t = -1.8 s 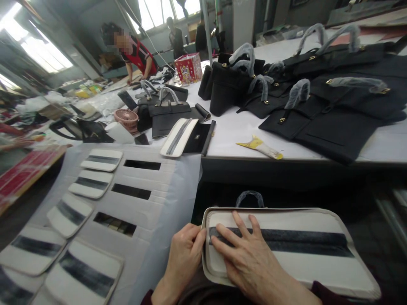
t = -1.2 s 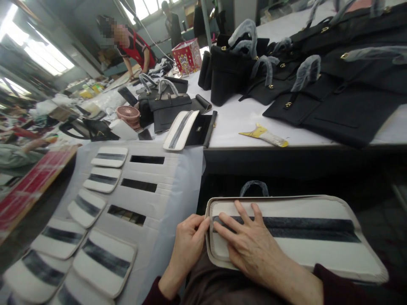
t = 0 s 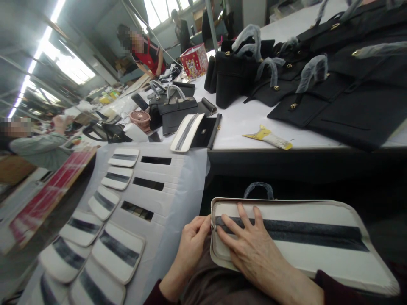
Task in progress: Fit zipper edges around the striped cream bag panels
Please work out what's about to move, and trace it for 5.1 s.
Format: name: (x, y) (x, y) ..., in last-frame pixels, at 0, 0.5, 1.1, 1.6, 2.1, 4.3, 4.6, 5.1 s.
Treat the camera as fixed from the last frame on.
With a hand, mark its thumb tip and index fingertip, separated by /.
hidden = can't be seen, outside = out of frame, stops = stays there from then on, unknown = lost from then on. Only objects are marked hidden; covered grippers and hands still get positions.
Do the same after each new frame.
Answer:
black handbag with striped cream panel: (294, 238) (294, 238) (293, 235) (292, 232) (280, 237) (283, 231) (278, 235) (272, 232)
left hand: (213, 219)/(219, 220) (213, 224)/(213, 217) (217, 221)/(211, 221) (220, 220)/(212, 222) (216, 224)/(209, 226) (381, 281)/(391, 268) (350, 242)/(373, 247) (342, 236)/(352, 244)
right hand: (224, 248)/(217, 229) (225, 249)/(217, 230) (224, 248)/(216, 228) (226, 244)/(219, 223) (233, 246)/(216, 222) unknown

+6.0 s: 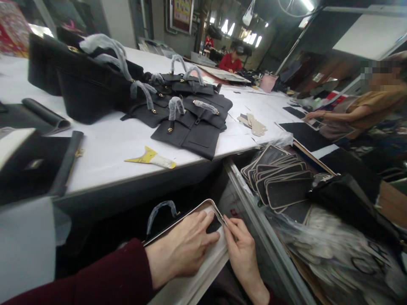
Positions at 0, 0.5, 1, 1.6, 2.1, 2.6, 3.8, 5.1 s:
black handbag with striped cream panel: (169, 267) (160, 280) (166, 267) (165, 268) (167, 266) (167, 262) stops
left hand: (210, 250)/(213, 242) (205, 247)/(213, 238) (209, 218)/(216, 214) (200, 221)/(210, 217) (212, 208)/(215, 210) (207, 203)/(210, 208) (205, 204)/(218, 208) (206, 205)/(217, 212)
right hand: (226, 227)/(219, 220) (226, 227)/(220, 217) (223, 225)/(218, 221) (222, 222)/(219, 218) (222, 223)/(217, 221) (222, 223)/(218, 219) (219, 224)/(217, 215) (216, 219)/(216, 223)

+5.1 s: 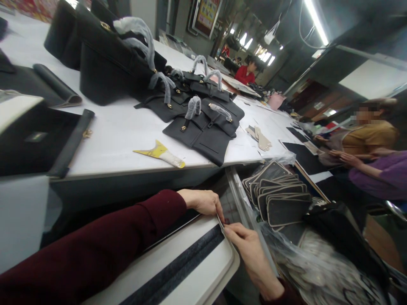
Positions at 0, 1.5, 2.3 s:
black handbag with striped cream panel: (167, 269) (209, 236) (221, 225)
right hand: (224, 229)/(221, 233) (220, 237)/(229, 238) (221, 240)/(224, 238)

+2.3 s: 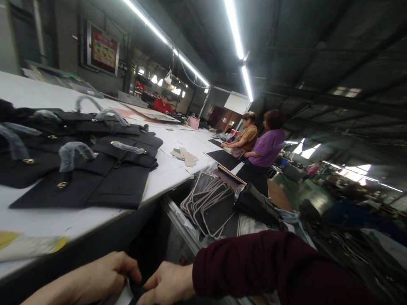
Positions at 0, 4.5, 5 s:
black handbag with striped cream panel: (132, 297) outside outside
left hand: (116, 293)/(141, 287) outside/(103, 292) outside/(103, 296)

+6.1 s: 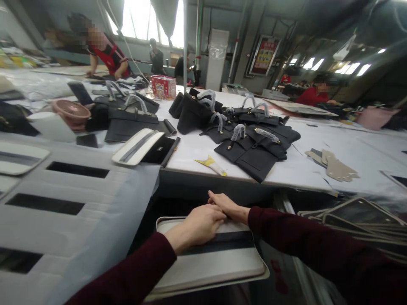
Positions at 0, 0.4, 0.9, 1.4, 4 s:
black handbag with striped cream panel: (207, 247) (206, 248) (204, 248) (200, 247) (188, 251)
left hand: (222, 221)/(227, 224) (178, 208)/(172, 216) (184, 222)/(191, 220) (186, 224)/(189, 218) (157, 208)/(167, 211)
right hand: (209, 191)/(209, 206) (205, 195)/(206, 208) (203, 197)/(205, 211) (193, 204)/(198, 222) (167, 213)/(167, 227)

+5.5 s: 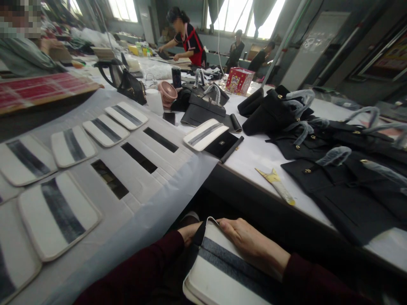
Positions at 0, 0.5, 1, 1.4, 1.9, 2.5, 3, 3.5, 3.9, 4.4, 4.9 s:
black handbag with striped cream panel: (238, 273) (251, 285) (258, 283) (261, 283) (258, 282) (245, 273) (242, 274) (238, 275) (241, 275) (246, 276) (244, 269)
right hand: (221, 223)/(220, 240) (234, 233)/(223, 222) (282, 261)/(265, 243) (269, 251)/(255, 239) (238, 234)/(230, 229) (233, 227)/(229, 234) (297, 251)/(278, 246) outside outside outside outside

